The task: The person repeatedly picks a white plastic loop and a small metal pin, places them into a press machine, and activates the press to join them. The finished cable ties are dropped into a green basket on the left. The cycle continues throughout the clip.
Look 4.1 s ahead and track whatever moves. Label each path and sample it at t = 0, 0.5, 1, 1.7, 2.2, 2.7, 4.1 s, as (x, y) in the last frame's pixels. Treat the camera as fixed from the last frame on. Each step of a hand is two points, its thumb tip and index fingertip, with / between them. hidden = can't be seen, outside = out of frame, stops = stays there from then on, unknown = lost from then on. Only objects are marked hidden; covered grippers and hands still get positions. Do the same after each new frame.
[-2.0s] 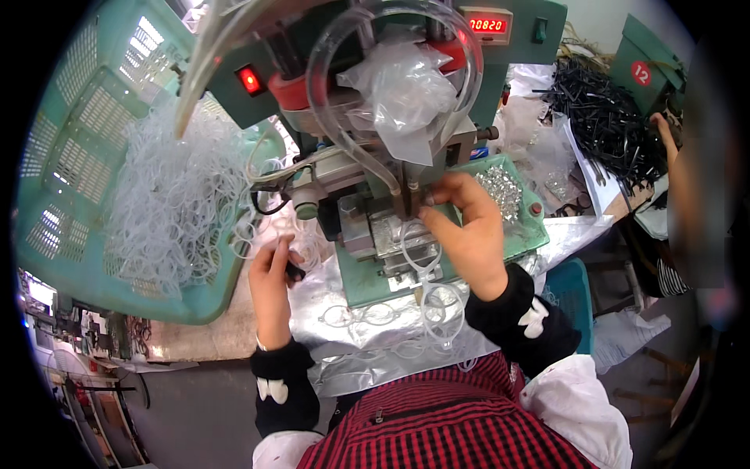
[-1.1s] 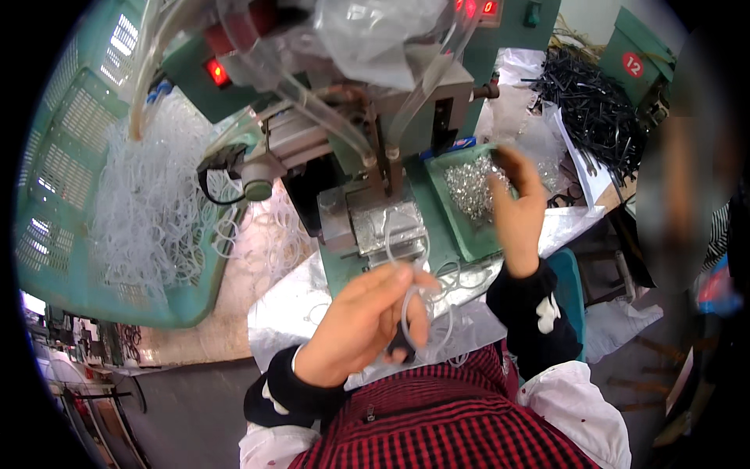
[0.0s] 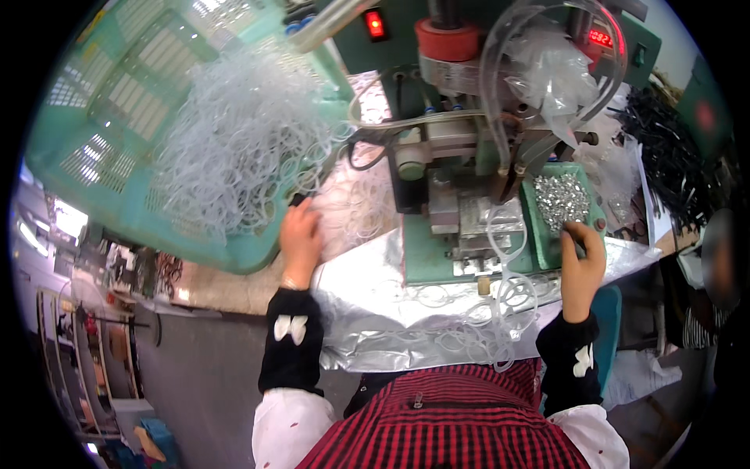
translucent white eyeglass frame: hidden (304, 183) (311, 205) (510, 264) (539, 248) (568, 230) hidden
left hand: (310, 220)/(313, 210) (302, 192)/(302, 200) (328, 196)/(326, 174) (502, 284)/(508, 282) (289, 234)/(276, 220) (372, 191)/(373, 188) (498, 281)/(503, 282)
right hand: (571, 235)/(572, 226) (544, 210)/(544, 197) (509, 199)/(525, 161) (568, 230)/(577, 218) (558, 200)/(560, 191) unknown

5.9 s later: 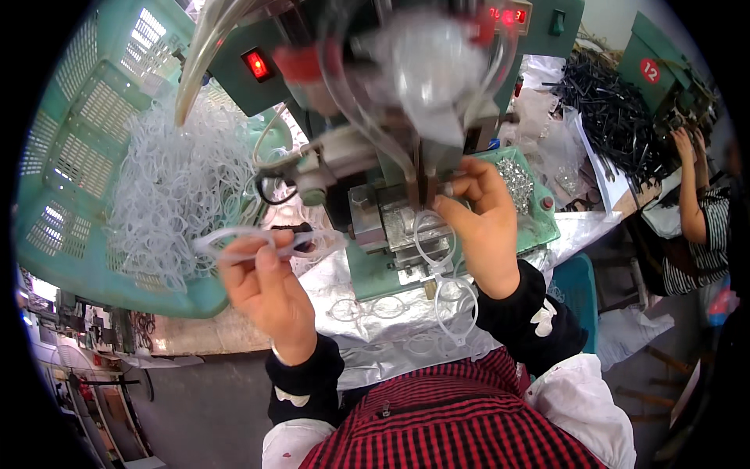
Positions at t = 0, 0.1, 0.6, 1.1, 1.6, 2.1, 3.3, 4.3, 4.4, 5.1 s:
translucent white eyeglass frame: (270, 243) (271, 204) (446, 260) (444, 268) (444, 268) (444, 268) hidden hidden hidden hidden
translucent white eyeglass frame: hidden hidden hidden hidden hidden (286, 245) (446, 274) (444, 269) stops
left hand: (260, 250)/(253, 241) (263, 225)/(250, 206) (439, 288)/(442, 286) (305, 246)/(294, 250) (288, 194)/(284, 199) (314, 250)/(295, 247) (438, 279)/(438, 279) (265, 263)/(260, 255) (267, 269)/(260, 258) (250, 260)/(247, 247)
right hand: (436, 205)/(450, 166) (426, 208)/(439, 161) (521, 217)/(525, 196) (509, 194)/(509, 190) (504, 192)/(504, 185) (486, 202)/(482, 188) (518, 224)/(520, 220) (510, 213)/(513, 203) (515, 218)/(518, 210) (431, 205)/(440, 165)

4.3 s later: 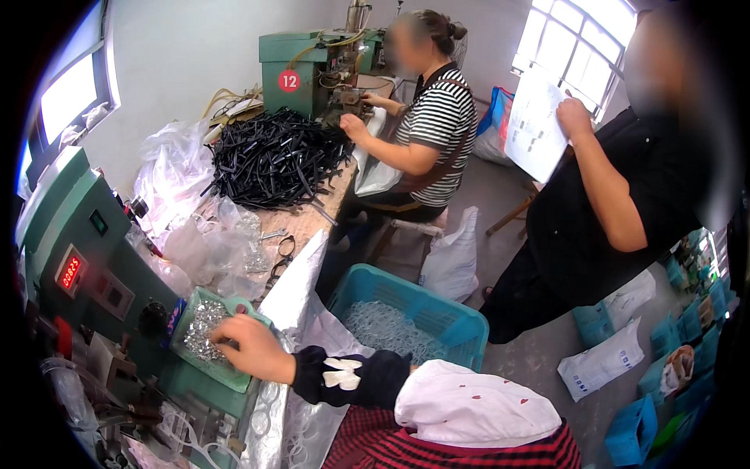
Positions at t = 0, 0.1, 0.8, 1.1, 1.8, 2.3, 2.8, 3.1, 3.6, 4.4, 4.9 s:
right hand: (226, 346)/(220, 338) (232, 345)/(228, 338) (168, 405)/(150, 375) (161, 414)/(144, 380) (166, 419)/(146, 382) (170, 422)/(163, 409) (203, 318)/(198, 311) (230, 349)/(230, 339) (215, 335)/(211, 329) (183, 380)/(171, 369) (169, 405)/(149, 371)

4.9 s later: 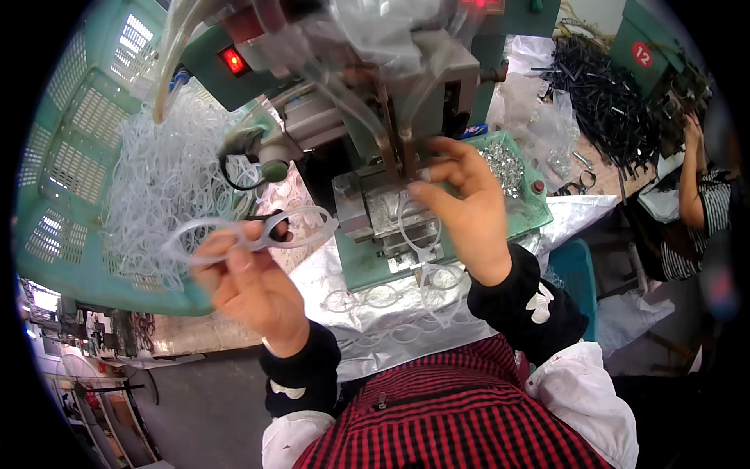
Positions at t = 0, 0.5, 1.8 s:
translucent white eyeglass frame: (252, 232) (434, 254) (434, 257)
left hand: (234, 252)/(230, 242) (419, 275)/(424, 274) (277, 221)/(268, 222)
right hand: (417, 193)/(428, 149) (516, 170)/(524, 145) (522, 215)/(522, 209)

